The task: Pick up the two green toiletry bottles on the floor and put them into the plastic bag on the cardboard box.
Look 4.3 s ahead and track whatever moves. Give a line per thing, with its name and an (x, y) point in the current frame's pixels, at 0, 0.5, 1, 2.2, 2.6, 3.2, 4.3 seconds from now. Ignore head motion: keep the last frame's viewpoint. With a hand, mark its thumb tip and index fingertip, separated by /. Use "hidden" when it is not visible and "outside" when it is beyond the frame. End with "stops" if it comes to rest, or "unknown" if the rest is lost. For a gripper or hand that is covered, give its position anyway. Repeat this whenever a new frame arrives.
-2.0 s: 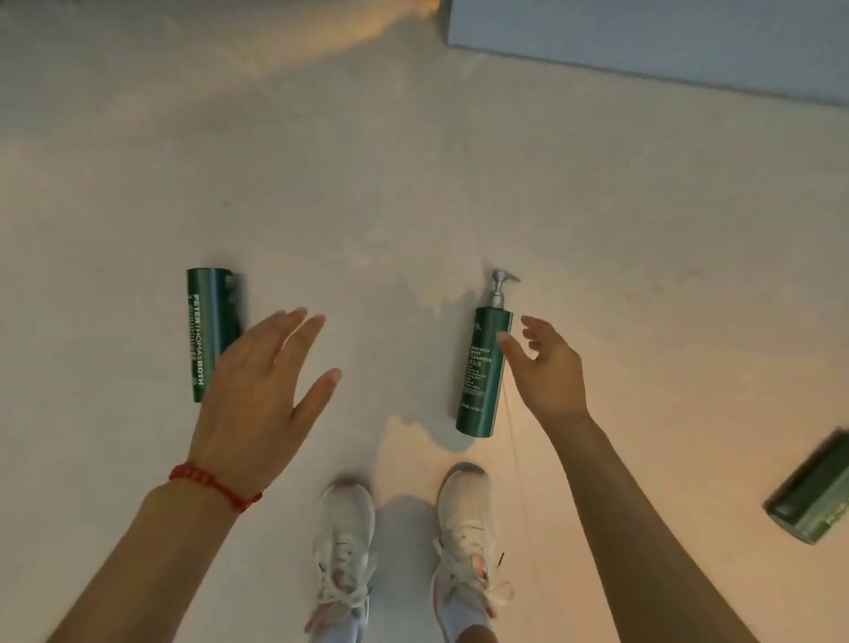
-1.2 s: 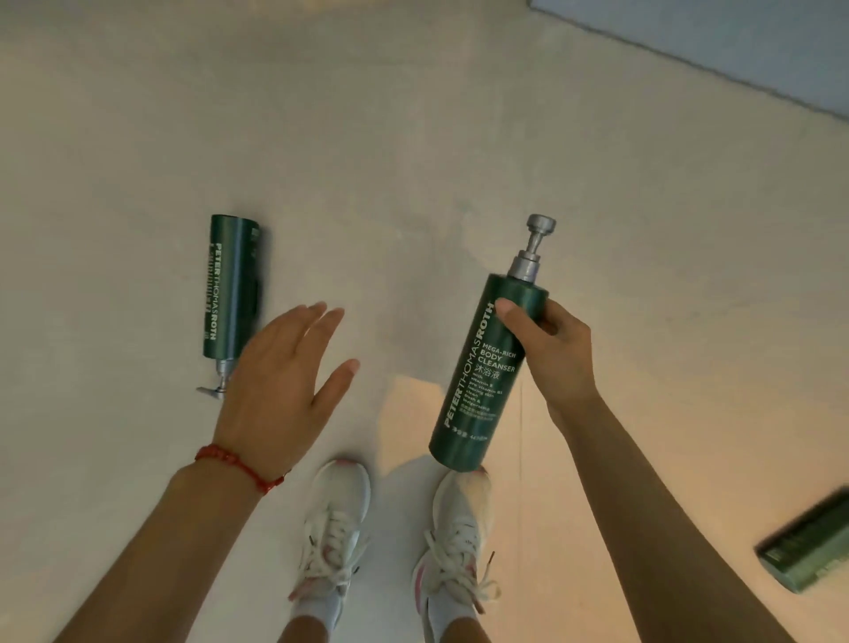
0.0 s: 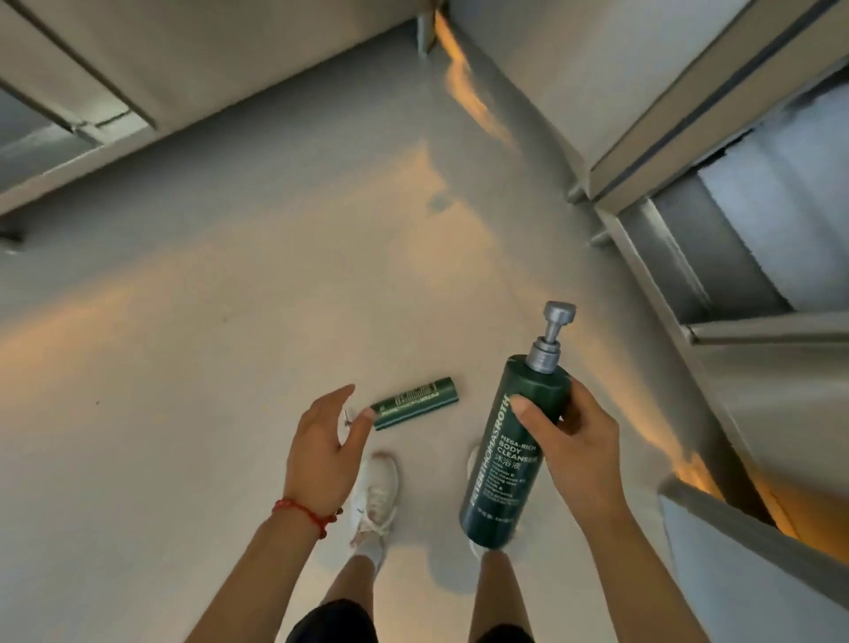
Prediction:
green body cleanser pump bottle: (516, 444) (458, 403) (446, 391) hidden hidden hidden hidden
left hand: (370, 411)/(356, 382) (370, 419)/(377, 428) (379, 397)/(384, 409) unknown
right hand: (510, 408)/(529, 376) (436, 385)/(436, 360) (430, 372)/(427, 357) unknown

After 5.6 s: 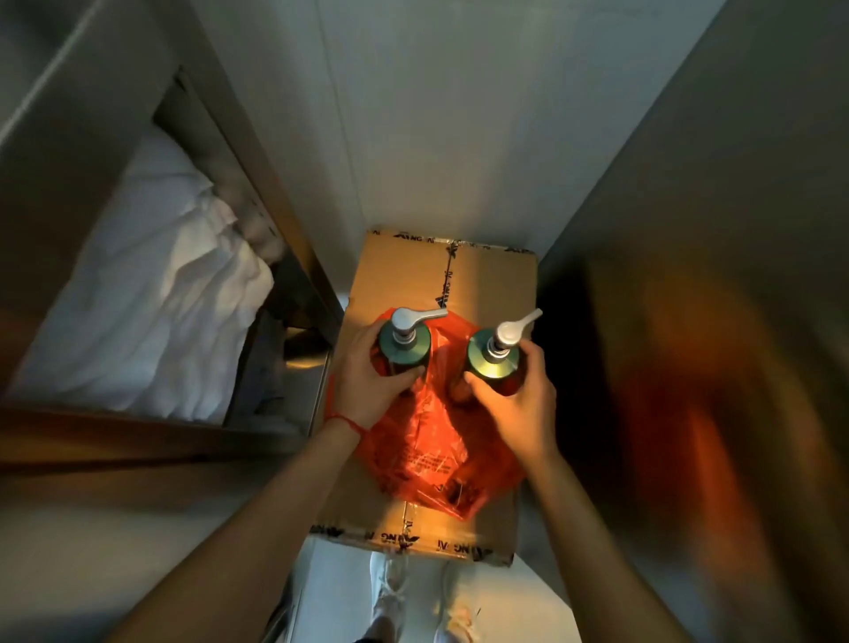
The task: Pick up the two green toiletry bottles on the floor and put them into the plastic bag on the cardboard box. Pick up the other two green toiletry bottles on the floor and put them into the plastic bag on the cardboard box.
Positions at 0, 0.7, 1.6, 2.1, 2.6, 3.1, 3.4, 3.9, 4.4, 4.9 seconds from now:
green body cleanser pump bottle: (492, 361) (482, 363) (478, 380) (478, 380) (478, 380) hidden hidden hidden hidden hidden
green hand wash pump bottle: (403, 347) (410, 349) (414, 368) (414, 368) (414, 368) hidden hidden hidden hidden hidden
left hand: (427, 369)/(397, 320) (423, 373)/(400, 325) (418, 630)/(384, 515) outside outside unknown
right hand: (463, 380)/(501, 338) (457, 386)/(494, 333) (537, 630)/(574, 548) outside outside unknown

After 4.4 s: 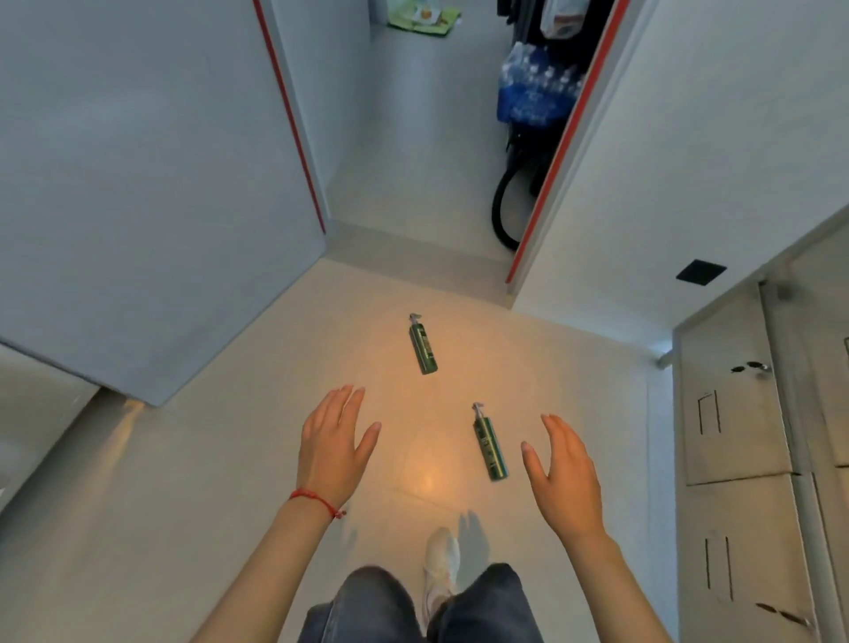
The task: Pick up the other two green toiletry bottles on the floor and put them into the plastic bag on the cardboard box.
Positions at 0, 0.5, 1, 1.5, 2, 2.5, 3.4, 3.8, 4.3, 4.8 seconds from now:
green hand wash pump bottle: (490, 445) (490, 445) (490, 445) (486, 444) (471, 371) (470, 300) (455, 322) (453, 289) (428, 202) (401, 155)
green body cleanser pump bottle: (422, 346) (422, 346) (422, 346) (422, 346) (422, 346) (422, 346) (424, 343) (417, 305) (395, 207) (357, 174)
left hand: (378, 422)/(361, 401) (424, 299)/(409, 300) (442, 327)/(434, 321) (423, 382)/(418, 374) (431, 331)/(423, 329) (425, 277)/(416, 281) (426, 324)/(421, 331) (418, 288)/(415, 289) (391, 192)/(390, 187) (341, 158)/(338, 151)
right hand: (525, 442)/(543, 412) (513, 348)/(528, 337) (486, 378)/(495, 377) (473, 423)/(483, 422) (473, 352)/(476, 345) (473, 278)/(474, 274) (452, 306)/(451, 301) (449, 271)/(449, 268) (421, 182)/(420, 179) (384, 138)/(383, 135)

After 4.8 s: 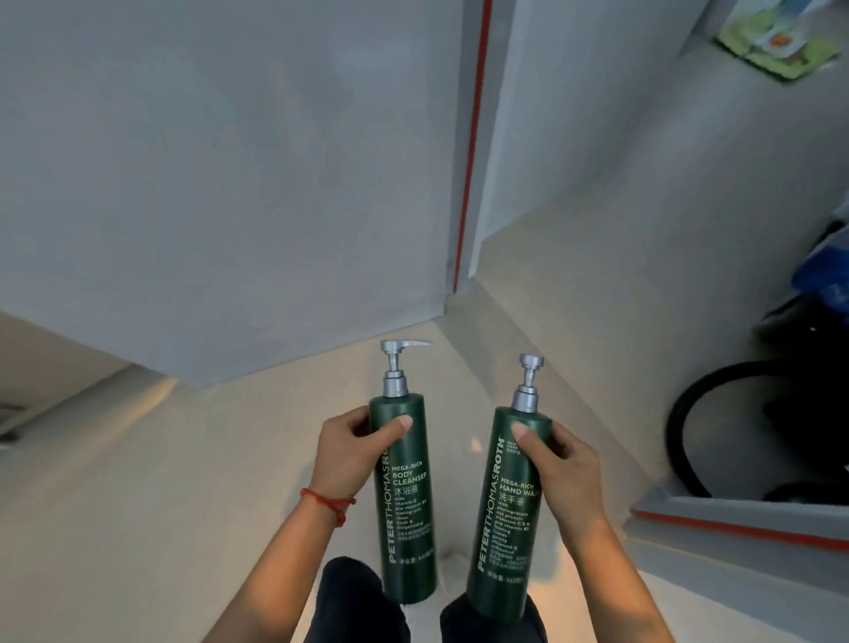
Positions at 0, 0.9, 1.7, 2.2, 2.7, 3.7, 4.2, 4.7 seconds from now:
left hand: (408, 420)/(407, 414) outside unknown
right hand: (509, 427)/(511, 424) outside unknown

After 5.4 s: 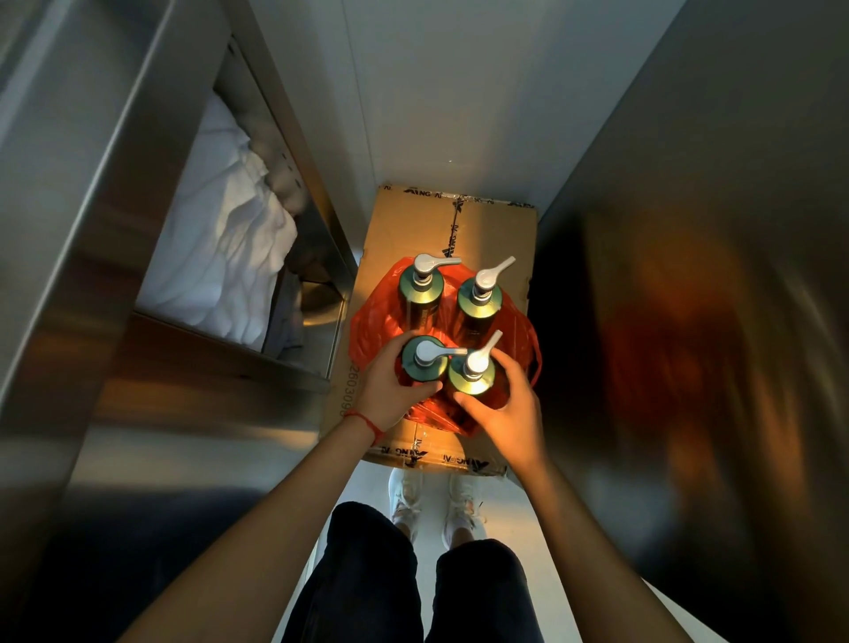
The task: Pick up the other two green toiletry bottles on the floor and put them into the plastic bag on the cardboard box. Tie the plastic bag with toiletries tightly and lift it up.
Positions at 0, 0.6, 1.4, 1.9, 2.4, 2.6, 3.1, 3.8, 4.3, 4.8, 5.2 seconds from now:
green hand wash pump bottle: (471, 375) (475, 327) stops
green body cleanser pump bottle: (423, 361) (438, 295) stops
red plastic bag: (444, 347) (444, 347) (446, 352) (451, 346) (462, 336) (464, 322) (463, 308) (468, 316) (456, 295) (444, 289) (448, 296)
left hand: (439, 385)/(423, 336) (396, 367)/(374, 332) (364, 336)/(359, 332) (370, 304)/(366, 292) (369, 238)/(367, 222) (368, 225)/(366, 205) (379, 210)/(374, 196) (446, 242)/(453, 221) (424, 203)/(417, 151) (396, 215)/(355, 148) (424, 218)/(425, 214)
right hand: (456, 396)/(482, 346) (521, 379)/(535, 354) (525, 364)/(533, 358) (553, 330)/(552, 326) (607, 258)/(604, 254) (620, 238)/(620, 231) (616, 233)/(614, 232) (524, 238)/(521, 232) (490, 205)/(490, 200) (498, 209)/(499, 202) (502, 208)/(504, 201)

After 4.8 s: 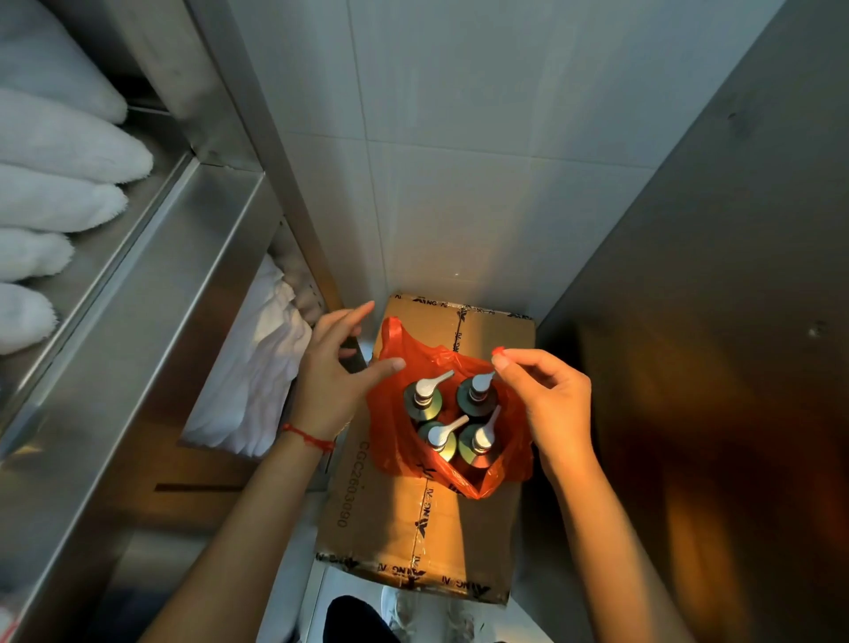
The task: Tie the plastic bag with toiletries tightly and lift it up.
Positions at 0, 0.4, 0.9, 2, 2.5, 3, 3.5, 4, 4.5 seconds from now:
red plastic bag: (446, 422) (450, 425) (457, 436) (455, 425) (450, 430) (451, 431) (457, 420) (461, 421) (465, 421)
left hand: (406, 357)/(374, 300) (430, 354)/(431, 350) (468, 351)/(471, 355) (464, 344)/(468, 383) (460, 352)/(474, 357) (457, 357)/(462, 347) (414, 362)/(418, 369) (429, 360)/(429, 347) (486, 353)/(491, 342)
right hand: (495, 357)/(495, 353) (498, 356)/(499, 354) (470, 365)/(468, 354) (481, 364)/(482, 365) (439, 382)/(450, 356) (462, 363)/(455, 380) (525, 370)/(519, 374) (508, 355)/(507, 355) (485, 341)/(489, 322)

